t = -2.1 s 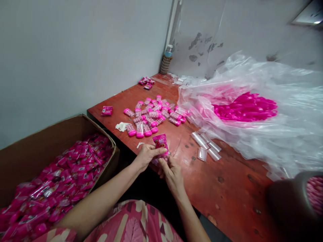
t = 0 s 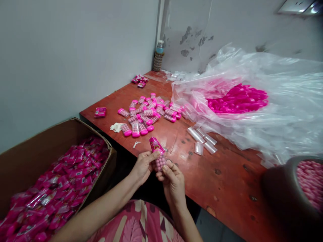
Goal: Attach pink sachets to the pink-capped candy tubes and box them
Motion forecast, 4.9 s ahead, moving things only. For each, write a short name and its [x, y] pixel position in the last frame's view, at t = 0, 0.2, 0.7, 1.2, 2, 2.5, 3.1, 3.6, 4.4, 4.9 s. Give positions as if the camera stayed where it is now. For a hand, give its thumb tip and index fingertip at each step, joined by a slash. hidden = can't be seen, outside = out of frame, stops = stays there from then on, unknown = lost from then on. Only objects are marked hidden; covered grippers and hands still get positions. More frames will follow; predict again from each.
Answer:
pink-capped candy tube: [160, 162] [159, 160] [161, 162] [178, 165] [168, 162] [164, 161] [166, 162] [162, 161] hidden hidden
left hand: [160, 152]/[162, 156] [160, 150]/[163, 153] [161, 151]/[165, 154] [151, 143]/[152, 143] [156, 144]/[156, 146] [162, 145]/[163, 151] [168, 154]/[168, 160] [164, 155]/[165, 159] [153, 156]/[153, 146] [158, 154]/[162, 149]
right hand: [164, 166]/[164, 164] [162, 167]/[163, 165] [164, 168]/[164, 166] [182, 167]/[181, 167] [169, 168]/[166, 169] [165, 166]/[162, 168] [167, 166]/[164, 169] [166, 167]/[163, 163] [171, 158]/[170, 159] [167, 151]/[169, 146]

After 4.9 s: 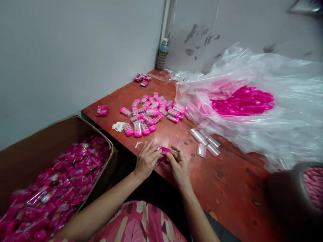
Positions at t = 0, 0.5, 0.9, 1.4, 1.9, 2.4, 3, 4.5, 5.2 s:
pink printed sachet: [164, 152] [158, 153] [148, 148] [146, 144] [145, 145] [145, 144] [142, 145] [161, 145] [99, 145]
pink-capped candy tube: hidden hidden hidden hidden hidden hidden hidden [163, 155] [102, 144]
left hand: [161, 156]/[164, 150] [160, 152]/[159, 158] [151, 147]/[149, 154] [149, 143]/[148, 148] [148, 143]/[147, 148] [146, 143]/[146, 147] [143, 144]/[142, 144] [164, 152]/[164, 159] [122, 149]/[127, 143]
right hand: [169, 153]/[172, 148] [169, 133]/[168, 134] [167, 115]/[171, 108] [163, 100]/[166, 97] unknown

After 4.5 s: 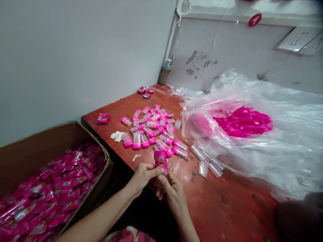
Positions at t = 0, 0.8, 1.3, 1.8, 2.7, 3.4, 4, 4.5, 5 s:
pink printed sachet: [160, 161] [95, 155] hidden hidden hidden hidden hidden hidden hidden
pink-capped candy tube: [163, 172] [98, 155] hidden hidden hidden hidden hidden hidden hidden
pink printed sachet: [156, 171] [156, 171] [158, 171] [161, 171] [151, 164] [159, 162] [157, 158] [160, 158] [165, 164]
pink-capped candy tube: [180, 152] [180, 152] [180, 152] [180, 152] [181, 159] [172, 179] [164, 177] [167, 178] [166, 179]
left hand: [163, 169]/[163, 177] [119, 163]/[125, 155] [153, 170]/[157, 164] [157, 169]/[159, 169] [150, 161]/[150, 162] [155, 158]/[155, 157] [157, 159]/[157, 161] [166, 166]/[166, 166] [168, 173]/[169, 177]
right hand: [160, 176]/[159, 181] [172, 175]/[171, 177] [172, 175]/[170, 175] [163, 168]/[167, 161] [179, 158]/[183, 163] [174, 178]/[175, 173] [167, 175]/[169, 171] [167, 179]/[173, 173] [167, 182]/[173, 172]

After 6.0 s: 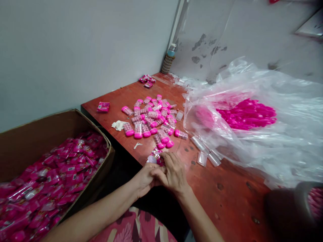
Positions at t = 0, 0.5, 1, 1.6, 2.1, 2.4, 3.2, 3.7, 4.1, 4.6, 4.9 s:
pink printed sachet: [154, 157] [154, 157] [154, 157] [168, 155] [158, 165] [149, 157] [148, 147] [152, 147] [160, 145] [164, 148] [157, 148]
pink-capped candy tube: [181, 134] [181, 134] [181, 134] [181, 134] [181, 134] [180, 133] [180, 153] [163, 160] [164, 160] [165, 161] [160, 161]
left hand: [167, 173]/[163, 177] [160, 161]/[161, 166] [147, 159]/[146, 147] [160, 162]/[164, 152] [159, 162]/[160, 166] [151, 154]/[148, 159] [148, 141]/[147, 143] [152, 143]/[151, 145] [158, 145]/[160, 149] [167, 157]/[166, 162] [162, 155]/[162, 160]
right hand: [152, 169]/[158, 157] [158, 168]/[162, 154] [171, 161]/[170, 155] [169, 157]/[171, 149] [171, 148]/[168, 144] [182, 134]/[181, 132] [178, 156]/[176, 161] [162, 164]/[159, 168] [163, 163]/[159, 165] [164, 163]/[159, 166] [165, 167]/[164, 161]

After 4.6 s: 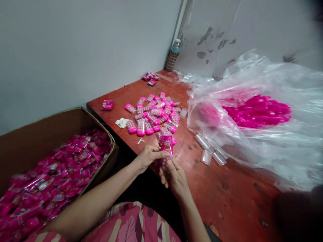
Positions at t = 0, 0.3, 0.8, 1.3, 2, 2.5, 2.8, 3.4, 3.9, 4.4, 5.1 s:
pink printed sachet: [166, 145] [159, 145] [94, 137] hidden hidden hidden hidden hidden hidden hidden hidden
pink-capped candy tube: [167, 158] [162, 158] [98, 138] hidden hidden hidden hidden hidden hidden hidden hidden
pink printed sachet: [158, 156] [158, 156] [158, 156] [160, 155] [156, 159] [144, 148] [144, 145] [156, 145] [157, 149] [159, 148] [161, 148]
pink-capped candy tube: hidden hidden [165, 135] [165, 135] [165, 135] [166, 133] [169, 150] [160, 161] [161, 165] [161, 162] [163, 164]
left hand: [170, 154]/[168, 159] [164, 152]/[164, 157] [123, 145]/[128, 140] [159, 157]/[162, 152] [159, 158]/[157, 163] [144, 145]/[143, 149] [143, 141]/[143, 142] [156, 145]/[157, 150] [164, 157]/[164, 161] [165, 158]/[165, 161] [164, 159]/[165, 167]
right hand: [166, 160]/[162, 163] [167, 165]/[167, 158] [172, 160]/[171, 158] [172, 160]/[172, 158] [171, 142]/[165, 136] [171, 132]/[166, 128] [167, 154]/[168, 153] [159, 167]/[158, 169] [160, 168]/[159, 171] [161, 168]/[161, 169] [164, 165]/[161, 171]

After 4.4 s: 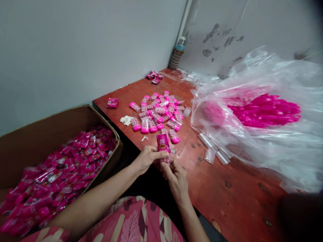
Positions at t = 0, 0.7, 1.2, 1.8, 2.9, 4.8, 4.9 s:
pink printed sachet: [163, 145] [166, 144] [163, 146] [155, 145] hidden hidden hidden
stack of pink sachets: [113, 103] [113, 103] [113, 103] [113, 103] [113, 103] [117, 101] [125, 106]
left hand: [169, 154]/[169, 157] [169, 155]/[169, 163] [167, 153]/[166, 160] [162, 153]/[163, 158] [128, 119]/[127, 117] [120, 104]/[114, 100] [126, 109]/[120, 105]
right hand: [165, 164]/[165, 165] [168, 161]/[165, 167] [166, 163]/[163, 164] [165, 167]/[166, 164] [157, 157]/[157, 157] unknown

